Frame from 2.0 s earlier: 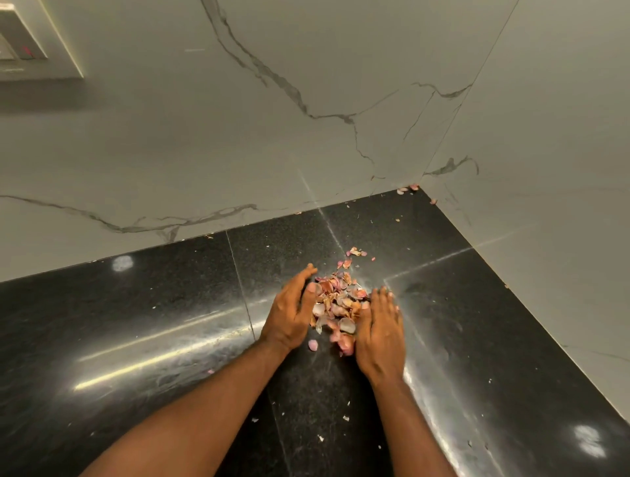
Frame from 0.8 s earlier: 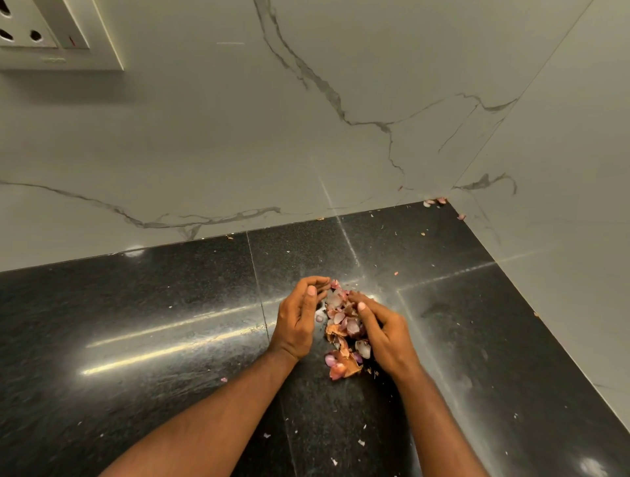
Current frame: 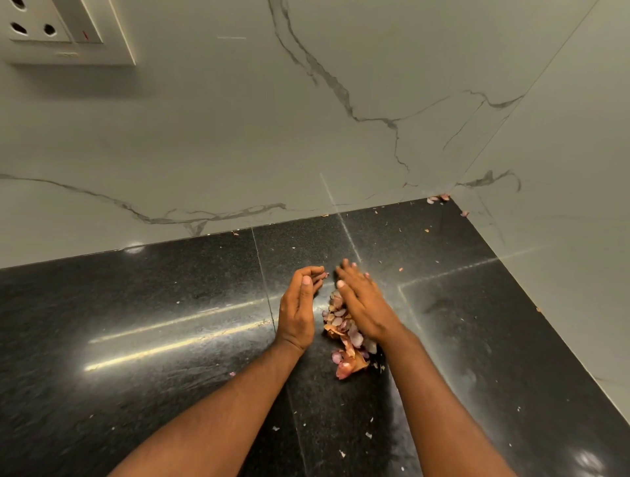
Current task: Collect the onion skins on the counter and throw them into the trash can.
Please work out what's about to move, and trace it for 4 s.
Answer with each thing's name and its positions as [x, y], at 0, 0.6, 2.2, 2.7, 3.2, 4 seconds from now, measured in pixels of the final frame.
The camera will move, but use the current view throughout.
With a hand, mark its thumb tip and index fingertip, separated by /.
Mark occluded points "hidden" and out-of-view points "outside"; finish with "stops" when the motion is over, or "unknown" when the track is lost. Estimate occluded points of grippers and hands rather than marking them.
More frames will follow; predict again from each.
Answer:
pile of onion skins: [346, 336] [348, 340] [396, 383] [388, 414] [378, 451] outside
left hand: [309, 277]/[323, 271] [307, 276]/[322, 271] [343, 344]/[350, 329] [318, 350]/[324, 348] [317, 399]/[317, 399] outside
right hand: [341, 282]/[337, 265] [339, 371]/[376, 307] [417, 343]/[417, 371] unknown

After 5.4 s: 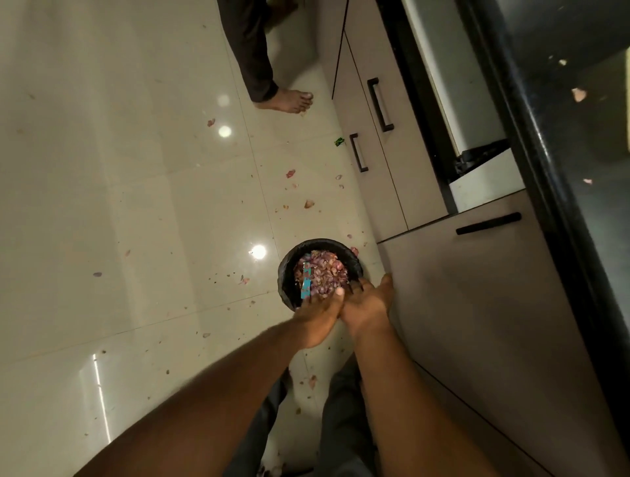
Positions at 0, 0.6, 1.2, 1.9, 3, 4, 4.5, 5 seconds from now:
left hand: [344, 286]/[335, 283] [377, 326]/[361, 329] [355, 365]/[364, 345] outside/[576, 458] outside outside outside outside
right hand: [383, 271]/[354, 275] [429, 303]/[392, 287] [497, 359]/[440, 315] outside outside outside outside outside

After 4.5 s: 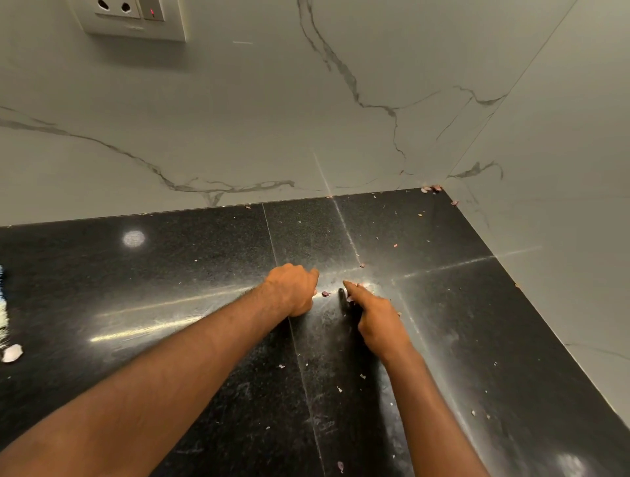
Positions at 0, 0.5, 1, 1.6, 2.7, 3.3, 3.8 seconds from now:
left hand: [314, 287]/[307, 276] [311, 288]/[308, 276] [311, 289]/[309, 276] [310, 292]/[310, 277] [310, 297]/[310, 277] [308, 302]/[315, 282] [308, 295]/[315, 281]
right hand: [371, 317]/[349, 282] [378, 316]/[391, 297] [385, 305]/[386, 290] [372, 326]/[377, 280] [366, 308]/[358, 282] [377, 277]/[368, 256] [396, 262]/[399, 240]

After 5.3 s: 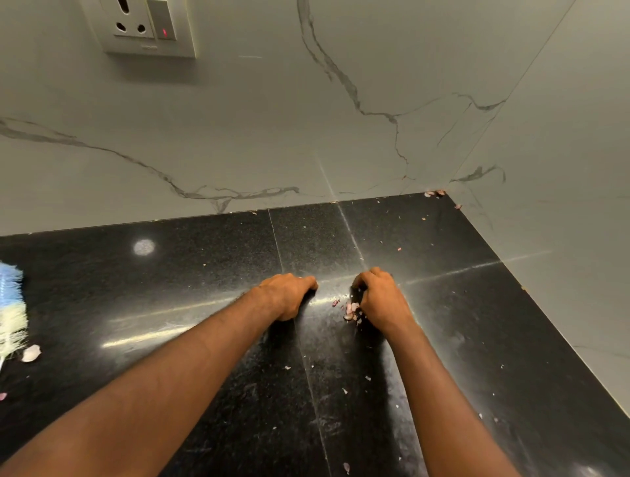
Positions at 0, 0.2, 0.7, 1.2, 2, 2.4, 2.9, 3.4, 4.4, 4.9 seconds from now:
small bunch of onion skin scraps: [352, 311] [353, 311] [345, 307] [342, 311] [346, 324] [359, 313] [361, 313] [364, 312] stops
right hand: [371, 296]/[355, 292] [374, 291]/[357, 286] [345, 297]/[357, 300] [358, 319]/[339, 310] [351, 321]/[344, 320] [375, 305]/[370, 300] [375, 309]/[371, 305] [387, 306]/[376, 297] [381, 307]/[384, 292] [387, 305]/[379, 295]

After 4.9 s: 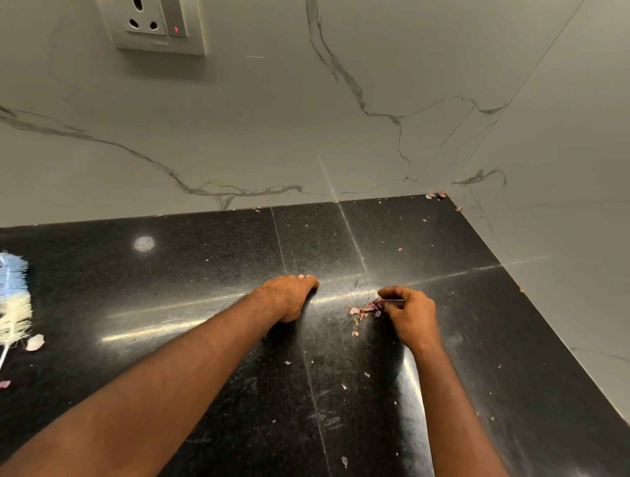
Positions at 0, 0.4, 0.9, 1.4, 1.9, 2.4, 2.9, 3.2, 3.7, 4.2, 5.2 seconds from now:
small bunch of onion skin scraps: [366, 309] [367, 308] [369, 315] [370, 322] [369, 321] [373, 322] [365, 318] [358, 322] [351, 327] [363, 307] outside
left hand: [297, 305]/[313, 283] [297, 304]/[313, 283] [297, 305]/[313, 281] [297, 304]/[312, 282] [297, 305]/[312, 283] [296, 306]/[312, 283] [296, 304]/[313, 283] [295, 304]/[312, 281] [296, 304]/[318, 276] [254, 362]/[266, 354] outside
right hand: [387, 305]/[380, 295] [401, 304]/[384, 286] [347, 327]/[343, 309] [383, 321]/[369, 305] [375, 321]/[375, 319] [394, 328]/[384, 314] [375, 319]/[371, 312] [369, 326]/[363, 297] [364, 332]/[355, 329] [365, 318]/[364, 310] outside

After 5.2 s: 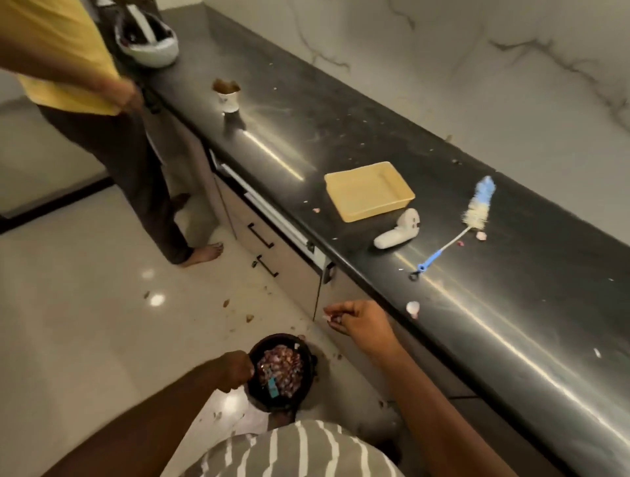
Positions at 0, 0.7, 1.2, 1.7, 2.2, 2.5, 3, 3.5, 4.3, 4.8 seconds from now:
small bunch of onion skin scraps: [332, 318] [273, 316] hidden hidden hidden hidden hidden hidden hidden hidden
right hand: [339, 322]/[325, 313] [284, 313]/[274, 316] [282, 313]/[269, 315] [356, 321]/[352, 315] outside outside outside outside outside unknown

